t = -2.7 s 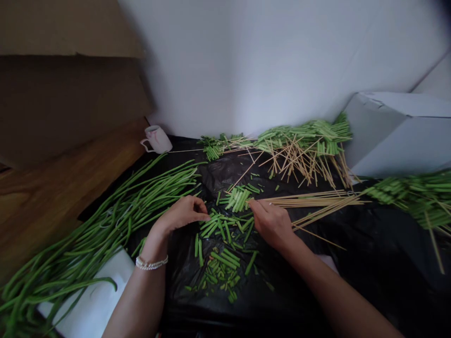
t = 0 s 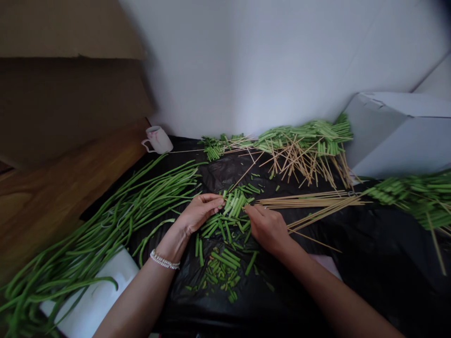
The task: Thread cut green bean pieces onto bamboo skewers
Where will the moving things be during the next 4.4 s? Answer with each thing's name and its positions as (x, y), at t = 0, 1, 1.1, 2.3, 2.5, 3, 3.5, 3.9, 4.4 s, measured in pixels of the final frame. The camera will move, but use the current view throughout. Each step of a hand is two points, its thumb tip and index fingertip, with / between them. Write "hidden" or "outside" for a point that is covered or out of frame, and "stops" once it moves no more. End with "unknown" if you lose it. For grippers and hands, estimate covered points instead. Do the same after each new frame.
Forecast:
bamboo skewer: hidden hidden hidden hidden hidden hidden hidden (264, 195) (252, 196)
left hand: (225, 201)/(224, 200) (228, 202)/(227, 201) (229, 202)/(228, 202) (198, 182)/(208, 180) (201, 183)/(210, 181) (206, 185)/(213, 185) (217, 190)/(220, 190) (226, 204)/(222, 211) (214, 220)/(211, 218)
right hand: (253, 215)/(245, 212) (251, 213)/(243, 211) (252, 213)/(242, 208) (284, 178)/(282, 181) (288, 179)/(294, 171) (280, 187)/(282, 197) (277, 200)/(277, 206) (275, 196)/(271, 198) (264, 200)/(254, 197)

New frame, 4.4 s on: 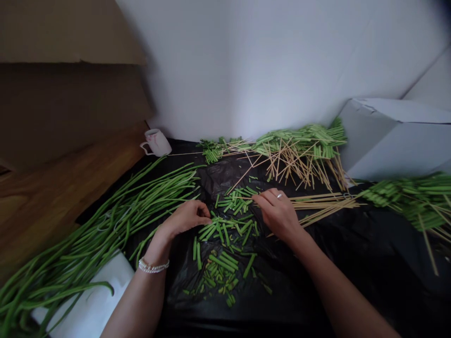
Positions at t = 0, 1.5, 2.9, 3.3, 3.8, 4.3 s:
bamboo skewer: (250, 198) (240, 204) (241, 204) (240, 207) (241, 205) (246, 198)
cut green bean piece: (211, 222) (221, 198) (225, 198) (227, 198) (232, 199) (239, 195)
left hand: (212, 222)/(209, 221) (221, 198)/(224, 194) (225, 199)/(229, 196) (227, 202)/(228, 201) (230, 202)/(231, 201) (219, 230)/(235, 228)
right hand: (262, 203)/(252, 199) (256, 211)/(244, 205) (254, 212)/(244, 205) (253, 216)/(243, 209) (253, 211)/(243, 206) (258, 206)/(251, 200)

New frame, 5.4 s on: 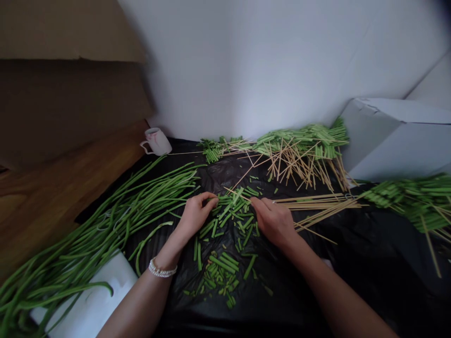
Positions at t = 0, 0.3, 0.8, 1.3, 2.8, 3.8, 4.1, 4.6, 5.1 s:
cut green bean piece: (216, 200) (215, 196) (215, 193) (217, 194) (223, 195) (231, 202) stops
cut green bean piece: hidden hidden hidden hidden hidden hidden hidden (216, 202) (218, 193)
right hand: (258, 207)/(250, 201) (256, 207)/(250, 203) (253, 211)/(245, 206) stops

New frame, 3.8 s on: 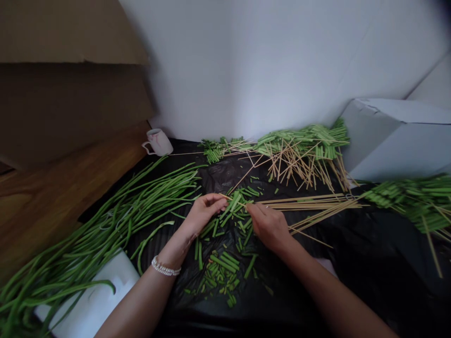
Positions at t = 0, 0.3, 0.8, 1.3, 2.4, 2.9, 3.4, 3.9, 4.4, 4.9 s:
cut green bean piece: hidden hidden (217, 202) (219, 193) stops
left hand: (227, 201)/(228, 200) (216, 201)/(218, 201) (219, 206)/(221, 202) (219, 196)/(220, 194) (221, 199)/(220, 195) (220, 198)/(218, 193) (220, 198)/(219, 194) (220, 199)/(219, 196) stops

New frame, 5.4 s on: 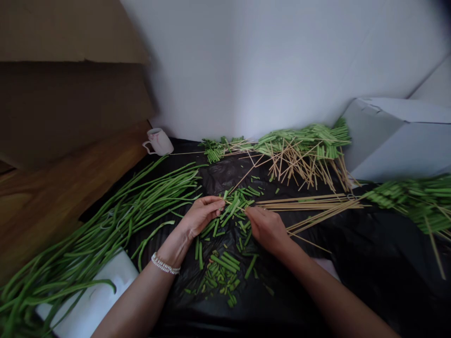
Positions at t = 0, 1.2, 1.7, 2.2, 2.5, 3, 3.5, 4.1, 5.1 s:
bamboo skewer: (242, 208) (246, 201) (244, 203) (243, 205) (243, 205) (242, 207) (243, 207) (242, 207) (246, 201)
cut green bean piece: (225, 196) (236, 195) hidden hidden hidden hidden hidden hidden hidden
cut green bean piece: hidden (225, 218) (217, 194) (219, 193) (220, 193) (224, 195) (224, 194) (227, 200) (233, 195)
left hand: (225, 203)/(224, 201) (229, 213)/(227, 214) (219, 195)/(220, 193) (220, 196)/(220, 193) (221, 197)/(220, 193) (224, 200)/(223, 196) (223, 198)/(223, 197) (228, 202)/(226, 201) (229, 209)/(227, 210)
right hand: (251, 215)/(246, 219) (257, 208)/(252, 208) (255, 211)/(247, 208) (253, 212)/(246, 210) (253, 213)/(246, 211) (252, 215)/(247, 215) (251, 212)/(246, 212) (250, 214)/(245, 214) (256, 208)/(251, 208)

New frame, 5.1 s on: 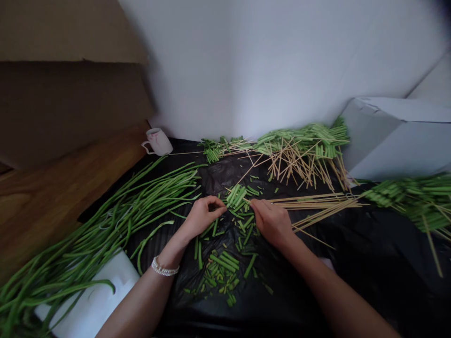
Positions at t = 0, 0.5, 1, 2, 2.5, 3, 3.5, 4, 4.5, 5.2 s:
bamboo skewer: (245, 200) (242, 205) (242, 206) (240, 208) stops
cut green bean piece: (221, 210) (217, 194) (218, 194) (223, 195) (222, 194) (224, 197) (221, 199) (222, 199) stops
left hand: (228, 209)/(226, 210) (218, 195)/(218, 193) (219, 195)/(220, 194) (223, 199)/(222, 197) (222, 199)/(223, 199) (225, 202)/(224, 201) (233, 208)/(231, 199) (232, 209)/(231, 199) (228, 202)/(226, 200) (229, 203)/(228, 203)
right hand: (255, 207)/(250, 207) (251, 212)/(246, 210) (251, 212)/(246, 212) (249, 215)/(246, 219) stops

